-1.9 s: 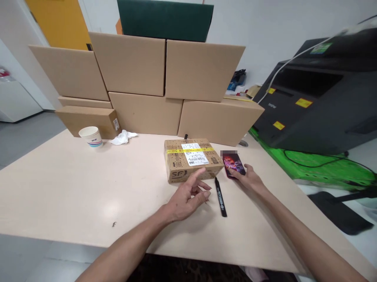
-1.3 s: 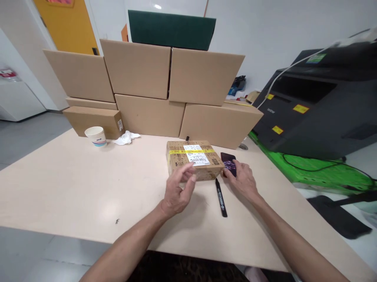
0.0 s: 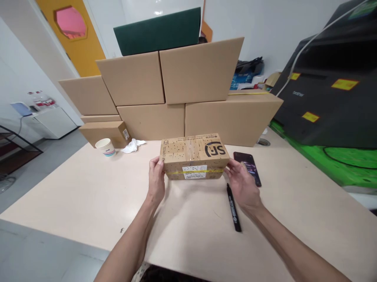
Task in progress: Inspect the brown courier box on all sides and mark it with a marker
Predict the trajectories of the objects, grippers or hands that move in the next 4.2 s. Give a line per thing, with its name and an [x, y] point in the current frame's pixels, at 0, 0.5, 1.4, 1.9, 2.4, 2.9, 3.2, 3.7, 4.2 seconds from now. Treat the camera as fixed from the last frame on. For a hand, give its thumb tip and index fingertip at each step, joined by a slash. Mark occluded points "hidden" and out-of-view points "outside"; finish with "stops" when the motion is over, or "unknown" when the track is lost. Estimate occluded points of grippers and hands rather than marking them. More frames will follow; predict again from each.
brown courier box with yellow tape: [194, 157] [194, 152] [202, 153] [196, 152] [196, 155] [191, 156] [202, 155] [203, 158] [208, 169]
left hand: [160, 159]/[162, 157] [165, 174]/[162, 151] [173, 166]/[169, 150] [160, 156]/[170, 156] [168, 168]/[167, 149] [168, 166]/[167, 148] [179, 171]/[179, 160] [166, 160]/[174, 158] [163, 161]/[165, 149]
right hand: [241, 164]/[225, 158] [235, 166]/[223, 159] [230, 166]/[234, 153] [233, 172]/[233, 170] [231, 162]/[219, 160] [221, 169]/[220, 156] [230, 166]/[235, 152] [254, 158]/[245, 160] [252, 157]/[229, 155]

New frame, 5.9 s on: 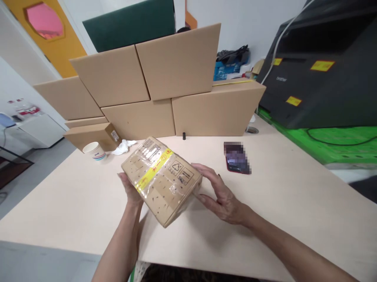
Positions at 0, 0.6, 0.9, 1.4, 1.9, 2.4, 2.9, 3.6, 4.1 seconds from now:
brown courier box with yellow tape: [162, 180] [188, 187] [188, 176] [181, 165] [186, 163] [181, 164] [181, 171] [192, 167] [189, 166]
left hand: [115, 171]/[139, 155] [136, 192]/[155, 160] [155, 160]/[157, 151] [159, 165]/[158, 147] [160, 164]/[166, 157] [149, 160]/[162, 164] [162, 163]/[163, 158] [166, 176]/[161, 149] [162, 165]/[171, 153]
right hand: [200, 194]/[199, 170] [208, 179]/[207, 166] [205, 176]/[204, 162] [212, 163]/[205, 151] [210, 172]/[209, 150] [207, 183]/[212, 160] [209, 166]/[202, 159] [220, 168]/[210, 148] unknown

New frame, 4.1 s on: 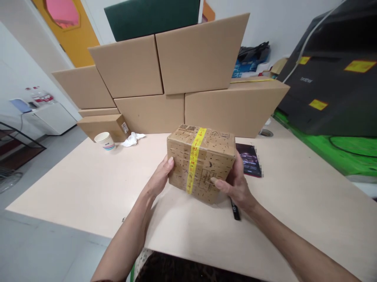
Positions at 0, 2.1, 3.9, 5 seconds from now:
brown courier box with yellow tape: [200, 162] [193, 153] [198, 152] [196, 172]
left hand: [173, 159]/[181, 148] [161, 156]/[164, 170] [177, 165]/[173, 142] [165, 154]/[159, 140]

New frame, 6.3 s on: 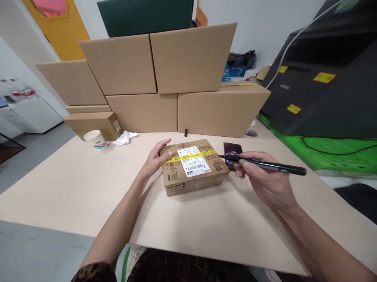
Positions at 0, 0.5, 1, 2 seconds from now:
black marker pen: [263, 164] [228, 163] [229, 166] [228, 211]
right hand: [242, 162]/[242, 158] [207, 160]/[208, 168] [208, 163]/[210, 171] [231, 161]/[240, 156]

